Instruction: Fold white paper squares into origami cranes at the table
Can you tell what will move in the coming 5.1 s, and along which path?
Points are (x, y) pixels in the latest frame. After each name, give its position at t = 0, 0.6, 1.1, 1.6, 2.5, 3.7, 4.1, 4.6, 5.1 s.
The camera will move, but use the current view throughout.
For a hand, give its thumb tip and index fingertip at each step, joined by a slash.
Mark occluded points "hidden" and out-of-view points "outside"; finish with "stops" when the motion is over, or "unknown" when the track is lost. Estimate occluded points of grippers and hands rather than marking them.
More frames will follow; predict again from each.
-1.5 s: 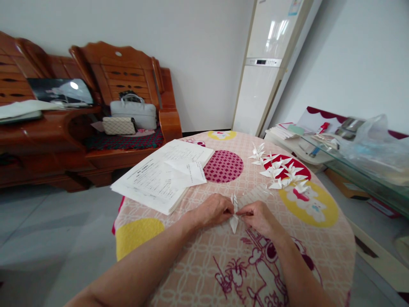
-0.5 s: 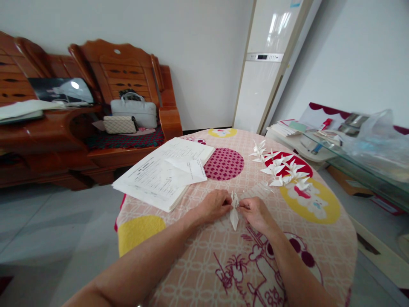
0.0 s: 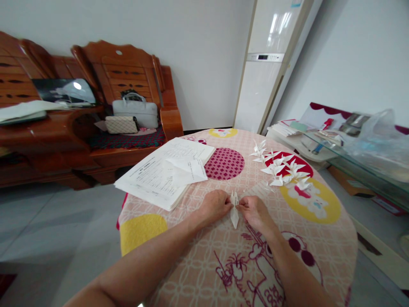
white paper origami crane: (235, 209) (234, 209) (235, 209) (235, 209) (235, 209) (239, 202) (239, 202) (241, 198) (236, 186)
left hand: (229, 204)/(227, 208) (229, 204)/(226, 207) (230, 206)/(227, 207) (230, 206)/(227, 205) (230, 207)/(229, 206) (241, 199)/(232, 203) (241, 197)/(232, 201) (238, 198)/(236, 200) (240, 194)/(233, 199)
right hand: (238, 205)/(239, 212) (238, 205)/(238, 210) (238, 205)/(239, 209) (239, 208)/(240, 210) (239, 208)/(240, 205) (240, 197)/(243, 208) (240, 198)/(241, 206) (243, 197)/(245, 205) (240, 198)/(236, 201)

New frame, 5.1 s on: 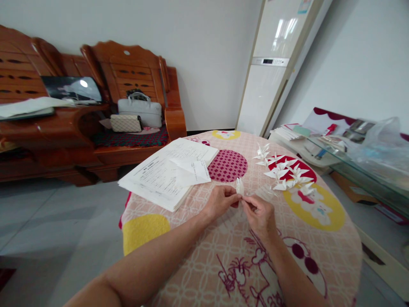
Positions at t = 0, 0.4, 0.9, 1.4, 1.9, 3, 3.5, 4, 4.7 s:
white paper origami crane: (240, 189) (241, 202) (239, 211) (238, 214) (239, 216) (239, 217) (239, 212) (238, 205) (238, 204)
left hand: (244, 197)/(237, 202) (242, 199)/(239, 204) (238, 208)/(236, 214) (234, 208)/(236, 210) (234, 226)/(241, 215) (234, 224)/(242, 217) (234, 218)/(234, 218) (233, 211)/(235, 213) (232, 209)/(232, 210)
right hand: (244, 202)/(239, 203) (245, 199)/(243, 203) (241, 205)/(244, 213) (241, 208)/(240, 210) (246, 212)/(237, 212) (248, 213)/(239, 214) (246, 212)/(238, 210) (242, 216)/(239, 218) (242, 211)/(244, 217)

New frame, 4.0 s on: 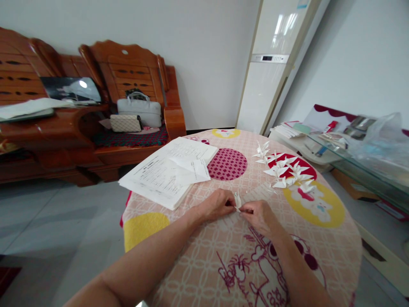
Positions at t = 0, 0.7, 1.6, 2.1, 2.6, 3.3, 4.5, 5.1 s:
left hand: (233, 209)/(234, 211) (232, 207)/(232, 208) (234, 208)/(232, 207) (234, 207)/(232, 205) (232, 205)/(231, 208) (232, 203)/(230, 205) (233, 207)/(231, 200) (237, 205)/(232, 206)
right hand: (242, 213)/(239, 216) (242, 209)/(243, 215) (242, 208)/(245, 216) (241, 208)/(244, 216) (242, 208)/(242, 213) (241, 207)/(241, 212) (243, 207)/(243, 209) (243, 204)/(242, 209)

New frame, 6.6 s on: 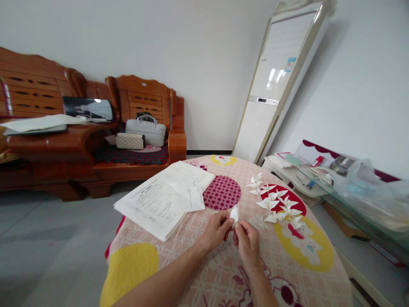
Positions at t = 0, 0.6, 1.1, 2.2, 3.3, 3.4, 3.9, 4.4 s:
left hand: (234, 218)/(229, 228) (234, 218)/(232, 226) (234, 219)/(233, 219) (235, 221)/(231, 224) stops

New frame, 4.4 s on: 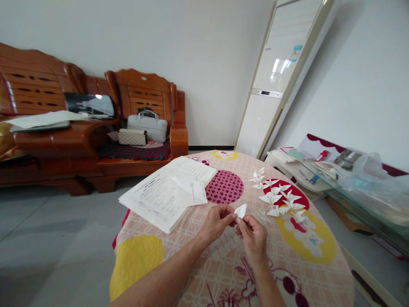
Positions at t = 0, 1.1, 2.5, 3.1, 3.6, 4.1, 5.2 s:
right hand: (239, 220)/(238, 227) (238, 218)/(237, 222) (237, 219)/(236, 227) (234, 221)/(234, 232) (238, 220)/(241, 234) (241, 218)/(242, 232) (253, 214)/(246, 223)

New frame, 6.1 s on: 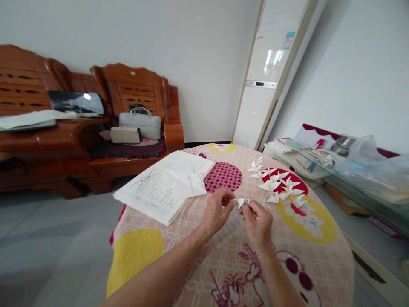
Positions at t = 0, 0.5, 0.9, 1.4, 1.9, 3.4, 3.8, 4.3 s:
left hand: (236, 201)/(235, 201) (239, 201)/(239, 200) (238, 201)/(240, 204) (237, 201)/(241, 201) (239, 200)/(241, 209) (241, 201)/(237, 213) stops
right hand: (244, 205)/(245, 217) (244, 204)/(243, 215) (246, 205)/(242, 211) (243, 206)/(238, 205) (247, 202)/(245, 211) (245, 202)/(247, 217) (244, 204)/(246, 213) (244, 203)/(246, 212)

